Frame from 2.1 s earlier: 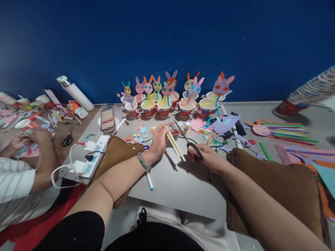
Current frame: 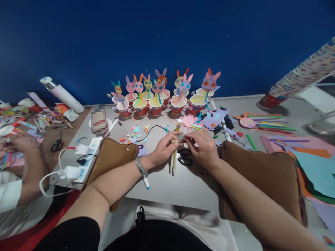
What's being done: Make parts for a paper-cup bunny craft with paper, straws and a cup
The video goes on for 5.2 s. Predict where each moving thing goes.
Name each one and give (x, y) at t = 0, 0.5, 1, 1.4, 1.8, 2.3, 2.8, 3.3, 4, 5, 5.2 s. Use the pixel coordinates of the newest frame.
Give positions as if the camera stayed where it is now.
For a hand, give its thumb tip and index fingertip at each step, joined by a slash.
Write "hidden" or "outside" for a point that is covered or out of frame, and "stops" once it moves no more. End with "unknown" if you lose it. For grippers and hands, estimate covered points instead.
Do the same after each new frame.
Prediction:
left hand: (180, 141)/(179, 146) (178, 137)/(176, 140) (175, 135)/(174, 137) (179, 137)/(177, 140) (181, 139)/(179, 141) (179, 137)/(177, 140) (180, 139)/(179, 141) (182, 146)/(180, 148) (179, 138)/(177, 142) (180, 143)/(178, 146) (179, 142)/(178, 145)
right hand: (186, 138)/(183, 139) (187, 140)/(184, 140) (187, 138)/(184, 133) (187, 142)/(178, 139) (184, 142)/(180, 141) (185, 140)/(185, 143) (186, 138)/(187, 140) (187, 138)/(190, 141) (186, 134)/(188, 135) (184, 137)/(186, 139) (187, 135)/(188, 135)

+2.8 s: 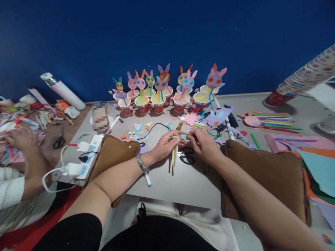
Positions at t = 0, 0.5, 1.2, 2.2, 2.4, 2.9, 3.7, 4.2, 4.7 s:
yellow and white straw bundle: (174, 153) (176, 155) (175, 153) (176, 154) (175, 154) (176, 153) (177, 152) (184, 149) (183, 142)
roll of clear tape: (183, 138) (184, 138) (184, 135) (184, 137) (185, 136) (184, 137) (191, 135) hidden hidden
left hand: (183, 137)/(181, 140) (185, 145)/(183, 147) (182, 136)/(179, 141) (183, 141)/(181, 144) (183, 140)/(180, 144) (183, 142)/(181, 144) (182, 137)/(180, 140) (182, 134)/(179, 137) (179, 133)/(178, 137)
right hand: (189, 136)/(190, 139) (190, 136)/(193, 140) (189, 132)/(191, 133) (187, 135)/(189, 138) (190, 133)/(191, 133) (186, 134)/(189, 135) (200, 133)/(203, 135) (182, 144)/(188, 146) (186, 141)/(188, 148)

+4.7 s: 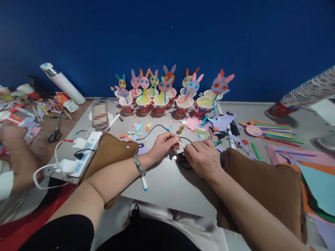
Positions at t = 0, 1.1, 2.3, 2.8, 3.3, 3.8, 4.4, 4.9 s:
left hand: (181, 137)/(179, 141) (180, 135)/(180, 136) (184, 140)/(180, 148) (184, 139)/(178, 146) (185, 142)/(178, 147) (189, 141)/(180, 147) (184, 146)/(177, 150) (186, 143)/(179, 147)
right hand: (187, 146)/(188, 153) (181, 146)/(187, 153) (180, 148)/(185, 156) (179, 147)/(183, 153) (179, 148)/(184, 154) (182, 149)/(185, 153) (180, 158)/(183, 160) (183, 155)/(184, 160)

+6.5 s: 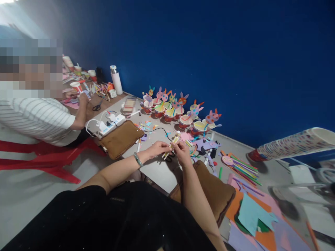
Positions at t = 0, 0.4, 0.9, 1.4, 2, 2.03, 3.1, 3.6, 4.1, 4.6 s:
yellow and white straw bundle: (171, 148) (172, 146) (154, 154) (153, 155) (152, 156) (152, 156) (153, 155) (154, 155) (152, 155) (159, 146)
red paper cup: hidden hidden hidden hidden (317, 140) (317, 140) (326, 136) outside (249, 144) (180, 157)
left hand: (174, 150)/(171, 154) (170, 153)/(164, 158) (152, 158)/(152, 149) (150, 158)/(153, 152) (150, 159)/(154, 154) (150, 159)/(153, 154) (149, 159)/(154, 154) (150, 159)/(154, 154) (148, 159)/(154, 154) (154, 153)/(159, 152)
right hand: (172, 143)/(173, 148) (171, 143)/(172, 149) (204, 137)/(204, 137) unknown

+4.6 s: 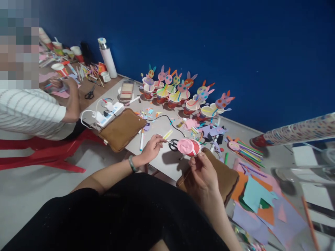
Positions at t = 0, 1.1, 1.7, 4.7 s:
red paper cup: (189, 147) (195, 157) (182, 159) hidden
left hand: (160, 143)/(166, 143) (185, 162)/(182, 160) (186, 159)/(185, 155) unknown
right hand: (199, 152)/(198, 154) (207, 154)/(205, 155) (195, 154)/(196, 152) (182, 172)/(181, 171)

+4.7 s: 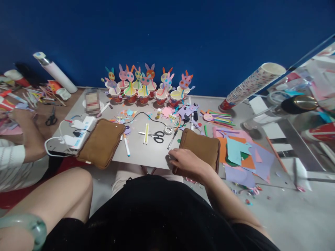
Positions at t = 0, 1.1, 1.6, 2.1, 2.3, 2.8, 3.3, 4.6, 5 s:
red paper cup: hidden (1, 204) (138, 107) (137, 110) (137, 108) (138, 109) (139, 113) (131, 102) (115, 92)
right hand: (173, 159)/(172, 159) (129, 165)/(125, 156) (130, 158)/(132, 154) (139, 155)/(139, 153) (140, 155)/(140, 154) (160, 147)/(162, 147) (178, 150)/(180, 142) (176, 149)/(177, 144) (176, 150)/(177, 145)

